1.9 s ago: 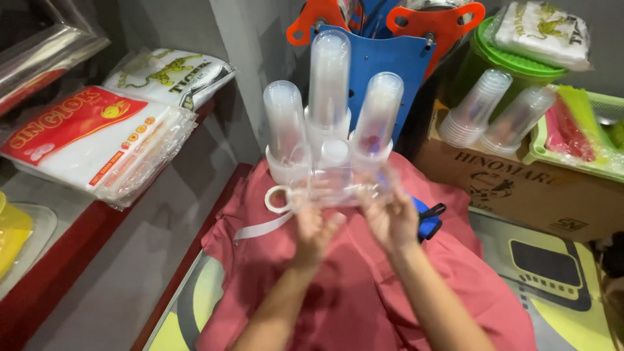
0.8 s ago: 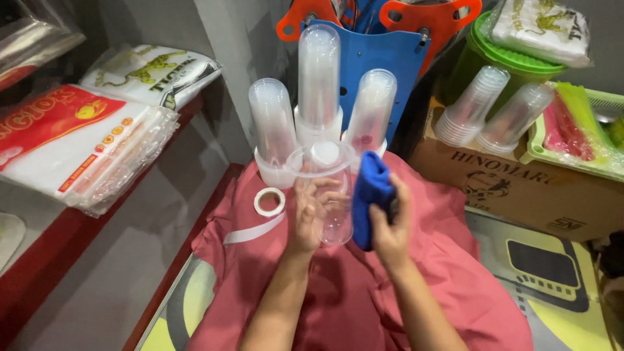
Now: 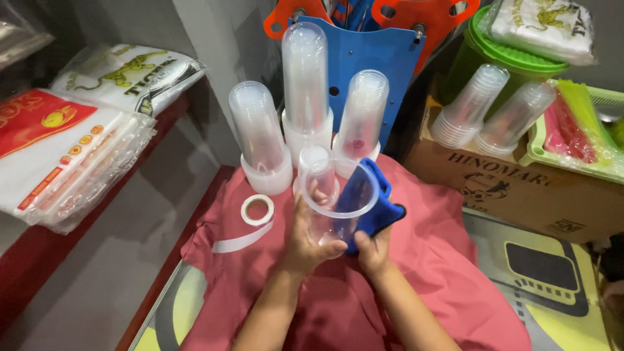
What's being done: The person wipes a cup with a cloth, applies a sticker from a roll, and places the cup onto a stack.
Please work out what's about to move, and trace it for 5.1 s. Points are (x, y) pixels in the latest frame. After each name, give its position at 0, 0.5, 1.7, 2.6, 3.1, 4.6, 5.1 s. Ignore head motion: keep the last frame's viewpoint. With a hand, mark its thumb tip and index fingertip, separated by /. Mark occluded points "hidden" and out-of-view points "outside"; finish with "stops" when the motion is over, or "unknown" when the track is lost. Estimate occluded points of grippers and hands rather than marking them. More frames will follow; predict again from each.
clear plastic cup: (336, 203) (329, 200) (326, 200) (331, 197) (332, 201) (325, 194) (333, 204)
left hand: (348, 249)/(312, 183) (319, 227)/(310, 182) (322, 225)/(303, 190) (340, 237)/(307, 178) (325, 228)/(322, 180) (319, 218)/(305, 178) (332, 242)/(321, 182)
right hand: (353, 231)/(380, 193) (360, 227)/(377, 207) (339, 233)/(377, 197) (364, 225)/(373, 188) (357, 227)/(382, 196) (354, 232)/(373, 200) (361, 227)/(376, 190)

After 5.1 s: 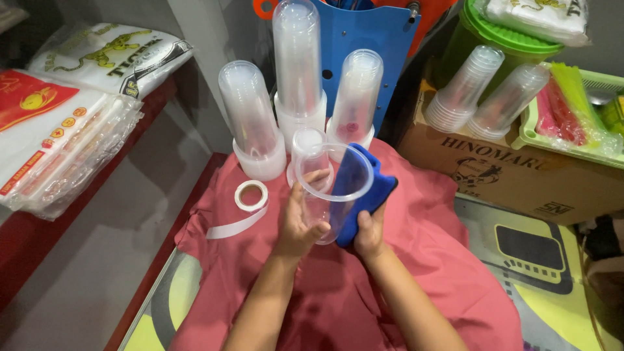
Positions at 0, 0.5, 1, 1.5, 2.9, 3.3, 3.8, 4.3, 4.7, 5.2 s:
clear plastic cup: (330, 191) (320, 180) (324, 179) (320, 182) (303, 177) (331, 186) (302, 174) (332, 183) (309, 175) (327, 181)
blue cloth with black edge: (363, 192) (354, 193) (359, 192) (356, 192) (332, 206) (365, 190) (326, 210) (366, 194) (333, 206) (363, 194)
left hand: (329, 229)/(316, 168) (314, 209)/(301, 167) (336, 222)/(307, 173) (335, 221)/(297, 168) (292, 217)/(282, 172) (332, 219)/(318, 175) (288, 201)/(279, 167) (337, 225)/(311, 168) (314, 204)/(285, 166) (314, 204)/(311, 168)
right hand: (357, 214)/(372, 176) (341, 224)/(371, 193) (350, 215)/(377, 183) (343, 220)/(370, 186) (318, 232)/(342, 209) (361, 211)/(358, 183) (311, 242)/(334, 209) (362, 214)/(346, 204) (321, 230)/(346, 201) (353, 215)/(353, 194)

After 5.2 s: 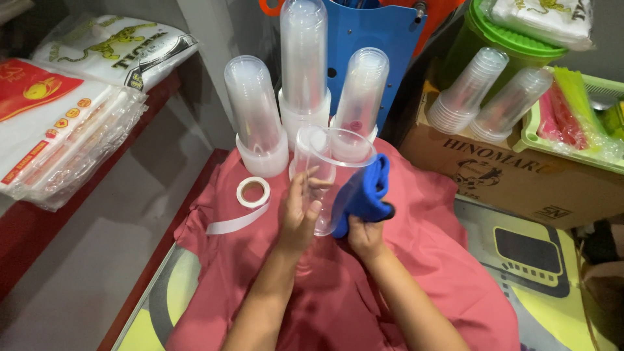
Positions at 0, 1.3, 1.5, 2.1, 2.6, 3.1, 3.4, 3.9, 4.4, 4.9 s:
clear plastic cup: (331, 179) (334, 182) (320, 177) (325, 178) (336, 181) (262, 196) (286, 193) (268, 228) (283, 211) (270, 236)
blue cloth with black edge: (366, 193) (368, 188) (358, 190) (359, 195) (363, 186) (326, 201) (353, 188) (334, 201) (350, 191) (336, 204)
left hand: (319, 202)/(315, 166) (332, 222)/(317, 169) (330, 214)/(303, 172) (312, 205)/(309, 165) (345, 219)/(311, 172) (286, 243)/(249, 185) (345, 226)/(280, 176) (336, 218)/(267, 184) (352, 235)/(292, 180) (347, 227)/(286, 183)
right hand: (355, 214)/(356, 193) (371, 206)/(362, 177) (340, 220)/(350, 190) (352, 219)/(357, 190) (361, 202)/(368, 171) (320, 233)/(338, 181) (344, 212)/(340, 196) (338, 221)/(332, 196) (343, 216)/(341, 203) (333, 225)/(327, 209)

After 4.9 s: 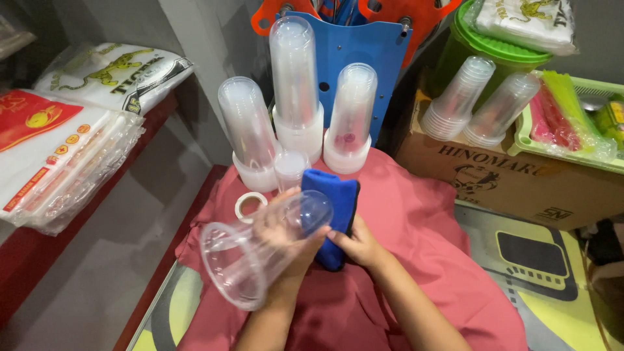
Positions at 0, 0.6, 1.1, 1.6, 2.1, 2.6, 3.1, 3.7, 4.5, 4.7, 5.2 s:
clear plastic cup: (263, 246) (254, 243) (263, 227) (247, 210) (248, 200) (276, 196) (295, 232) (305, 231) (322, 194) (324, 196) (328, 195)
blue cloth with black edge: (330, 212) (334, 210) (331, 207) (329, 210) (331, 206) (358, 192) (362, 195) (371, 194) (366, 199) (359, 200) (364, 202)
left hand: (339, 234)/(278, 193) (328, 227)/(257, 200) (332, 231)/(264, 201) (291, 225)/(252, 192) (288, 211)/(261, 190) (329, 213)/(282, 179) (356, 236)/(310, 188) (361, 239)/(314, 193) (340, 227)/(312, 180) (332, 226)/(305, 176) (327, 220)/(306, 179)
right hand: (328, 232)/(321, 217) (331, 225)/(326, 224) (326, 231)/(322, 211) (321, 236)/(317, 208) (320, 231)/(320, 201) (342, 213)/(345, 193) (362, 206)/(346, 198) (369, 209)/(358, 195) (388, 225)/(351, 199) (369, 214)/(366, 192) (377, 222)/(383, 188)

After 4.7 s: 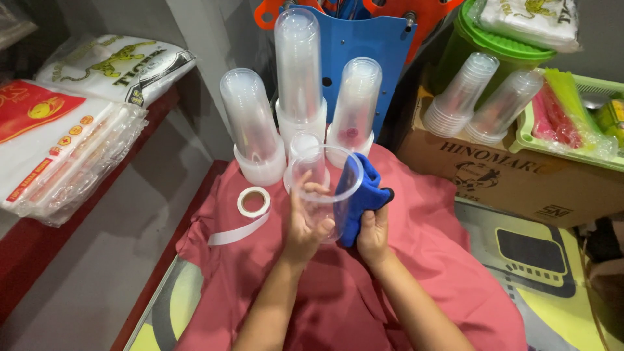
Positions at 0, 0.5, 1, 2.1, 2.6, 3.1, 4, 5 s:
clear plastic cup: (326, 192) (330, 190) (333, 200) (330, 194) (331, 204) (332, 202) (328, 203) (319, 195)
left hand: (334, 221)/(307, 172) (330, 215)/(308, 175) (340, 231)/(307, 175) (338, 224)/(309, 180) (329, 230)/(314, 174) (323, 224)/(313, 176) (339, 234)/(305, 182) (315, 240)/(290, 178)
right hand: (371, 210)/(367, 189) (379, 218)/(385, 184) (383, 214)/(382, 187) (370, 215)/(372, 192) (374, 211)/(371, 191) (372, 214)/(371, 197) (366, 214)/(361, 194) (349, 222)/(372, 192)

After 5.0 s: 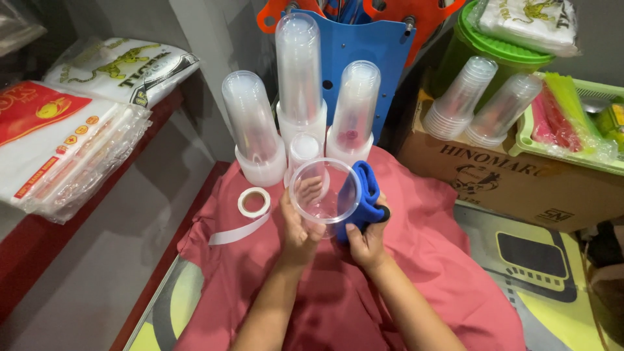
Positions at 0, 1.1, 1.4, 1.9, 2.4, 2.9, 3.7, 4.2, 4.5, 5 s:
clear plastic cup: (323, 195) (336, 205) (325, 210) (326, 219) (341, 216) (348, 221) (359, 221) (365, 234) (363, 226) (333, 219)
blue cloth with black edge: (363, 198) (403, 198) (340, 196) (304, 203) (356, 210) (356, 219) (388, 227) (374, 243) (371, 236) (342, 226)
left hand: (318, 240)/(293, 179) (336, 228)/(312, 179) (349, 241)/(302, 180) (358, 233)/(334, 198) (363, 248)/(335, 188) (373, 260)/(338, 199) (370, 256)/(351, 199) (374, 265)/(351, 209) (378, 257)/(356, 208) (305, 236)/(267, 182)
right hand: (352, 223)/(375, 193) (404, 216)/(412, 204) (355, 215)/(339, 191) (318, 219)/(300, 198) (379, 220)/(357, 217) (375, 226)/(366, 220) (407, 266)/(374, 212) (408, 281)/(367, 237) (405, 263)/(363, 236) (367, 264)/(363, 220)

